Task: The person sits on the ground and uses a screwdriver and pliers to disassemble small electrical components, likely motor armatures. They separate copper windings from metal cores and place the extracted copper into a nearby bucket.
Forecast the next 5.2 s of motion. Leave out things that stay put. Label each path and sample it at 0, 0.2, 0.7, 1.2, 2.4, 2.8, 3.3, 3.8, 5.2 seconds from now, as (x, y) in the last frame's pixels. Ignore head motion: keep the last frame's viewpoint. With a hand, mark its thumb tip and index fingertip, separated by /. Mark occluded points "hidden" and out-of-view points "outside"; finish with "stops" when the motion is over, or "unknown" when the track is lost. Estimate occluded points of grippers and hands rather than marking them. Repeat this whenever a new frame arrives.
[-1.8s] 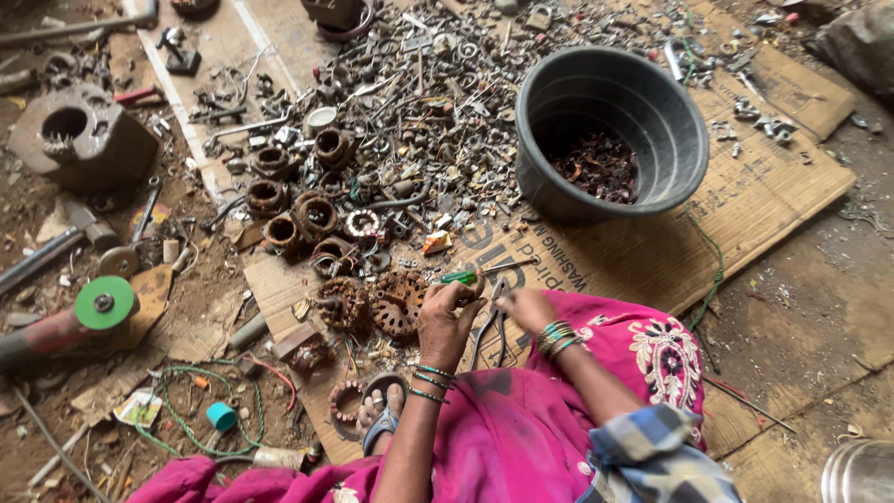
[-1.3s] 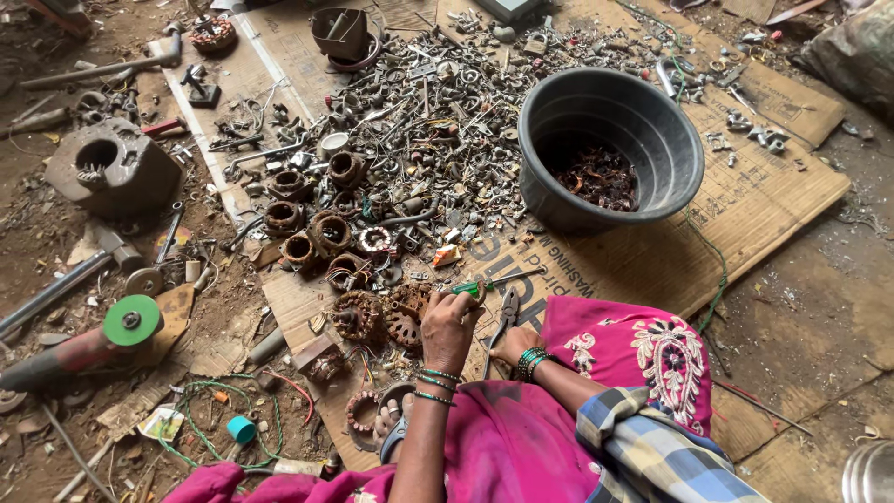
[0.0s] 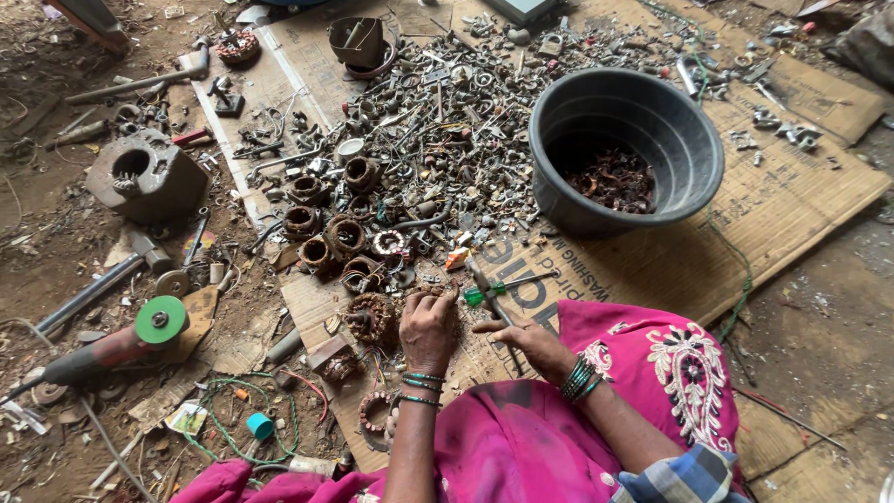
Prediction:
dark metal pliers: (494, 303) (482, 312) (483, 324) (481, 320) (492, 318) (499, 313) (495, 321) (487, 320) (509, 326)
small copper winding bundle: hidden hidden hidden hidden (456, 278) (459, 276) (453, 284) (447, 306) (453, 308)
left hand: (456, 302)/(452, 294) (450, 300)/(447, 296) (450, 297)/(448, 296) (456, 295)/(449, 293) (455, 287)/(456, 293) (447, 283)/(463, 287) (456, 291)/(460, 308) (432, 287)/(447, 304) (435, 296)/(453, 302)
right hand: (491, 334)/(471, 316) (489, 342)/(465, 317) (481, 355)/(464, 321) (485, 343)/(464, 318) (503, 358)/(483, 337) (527, 363)/(502, 341) (495, 351)/(490, 346) (496, 348)/(491, 316) (503, 333)/(514, 340)

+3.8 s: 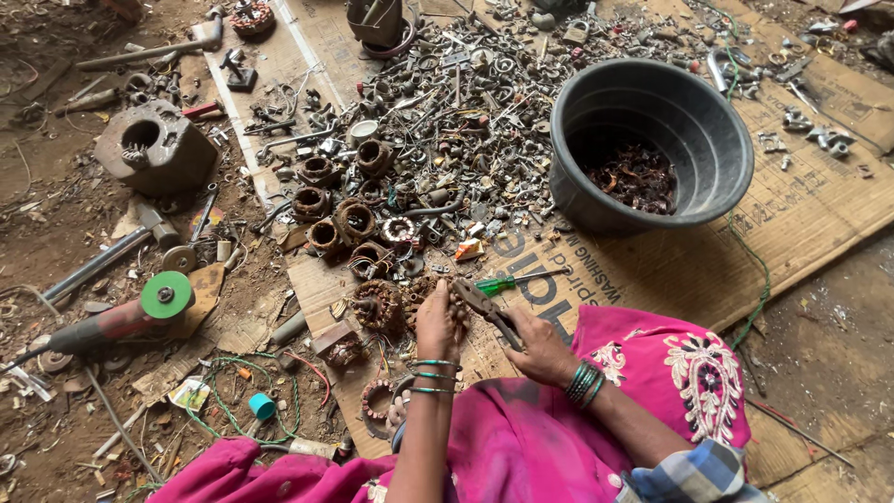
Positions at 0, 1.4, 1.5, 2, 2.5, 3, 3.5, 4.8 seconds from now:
dark metal pliers: (494, 314) (518, 319) (514, 326) (528, 341) stops
small copper winding bundle: (454, 296) (460, 299) (468, 304) (492, 307) (498, 307) (484, 301) (488, 317) (514, 315)
left hand: (440, 276)/(454, 295) (443, 286)/(461, 293) (448, 284)/(465, 295) (466, 288)/(485, 305) (490, 295)/(507, 308) (477, 288)/(486, 300) (469, 288)/(485, 307) (507, 313)/(517, 320)
right hand: (502, 342)/(499, 310) (509, 327)/(520, 334) (509, 338)/(525, 343) (495, 305)/(487, 304) (506, 303)/(496, 298) (528, 304)/(520, 306) (560, 289)/(557, 279) (522, 319)/(518, 309)

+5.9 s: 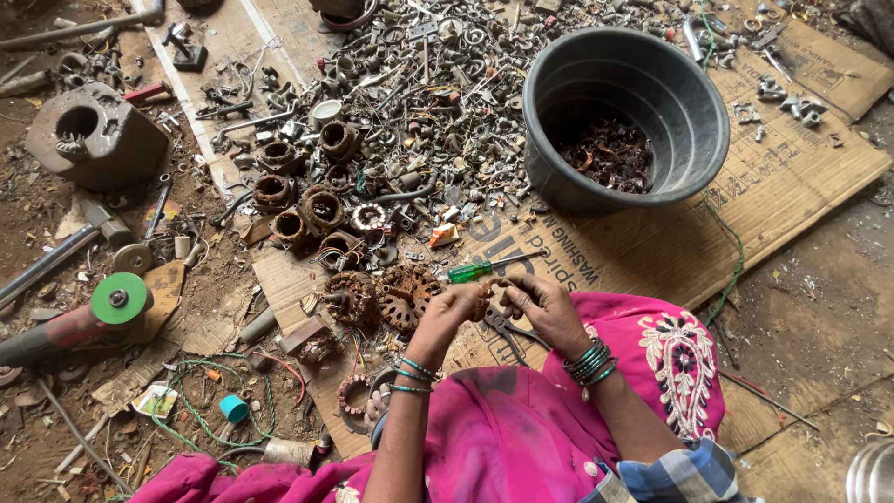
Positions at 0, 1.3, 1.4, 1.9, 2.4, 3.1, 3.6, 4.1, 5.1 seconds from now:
left hand: (477, 287)/(491, 294) (506, 301)/(509, 303) (506, 301)/(509, 303) (493, 295)/(483, 305) (472, 297)/(463, 306) (498, 300)/(496, 292) (482, 290)/(482, 289) (481, 289)/(480, 290) (493, 302)/(497, 280)
right hand: (509, 290)/(499, 281) (513, 278)/(514, 268) (513, 280)/(514, 275) (502, 281)/(505, 276) (494, 299)/(496, 292) (520, 302)/(509, 303) (508, 313)/(493, 298) (504, 315)/(492, 303) (514, 301)/(495, 300)

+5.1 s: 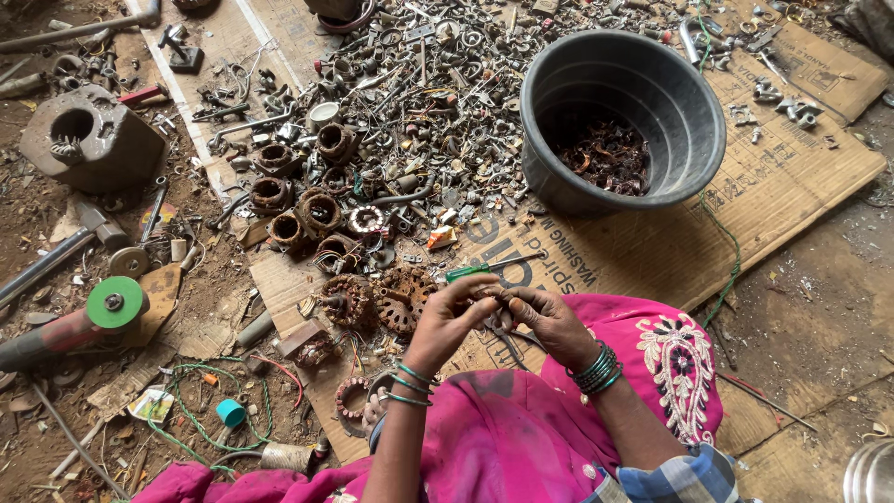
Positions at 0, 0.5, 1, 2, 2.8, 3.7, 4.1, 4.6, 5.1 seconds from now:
small copper winding bundle: (501, 305) (486, 305) (489, 304) (504, 310) (497, 305) (491, 292) (482, 298) (475, 298) (473, 301)
left hand: (491, 305)/(495, 282) (482, 288)/(478, 281) (482, 288)/(484, 299) (483, 301)/(495, 297) (479, 292)/(491, 288) (473, 288)/(483, 280) (468, 287)/(478, 284) stops
right hand: (512, 303)/(493, 302) (509, 293)/(498, 315) (508, 304)/(490, 314) (552, 288)/(507, 306) (523, 294)/(510, 308) (518, 296)/(514, 284) (508, 306)/(511, 298) (507, 300)/(503, 287) (501, 300)/(499, 288)

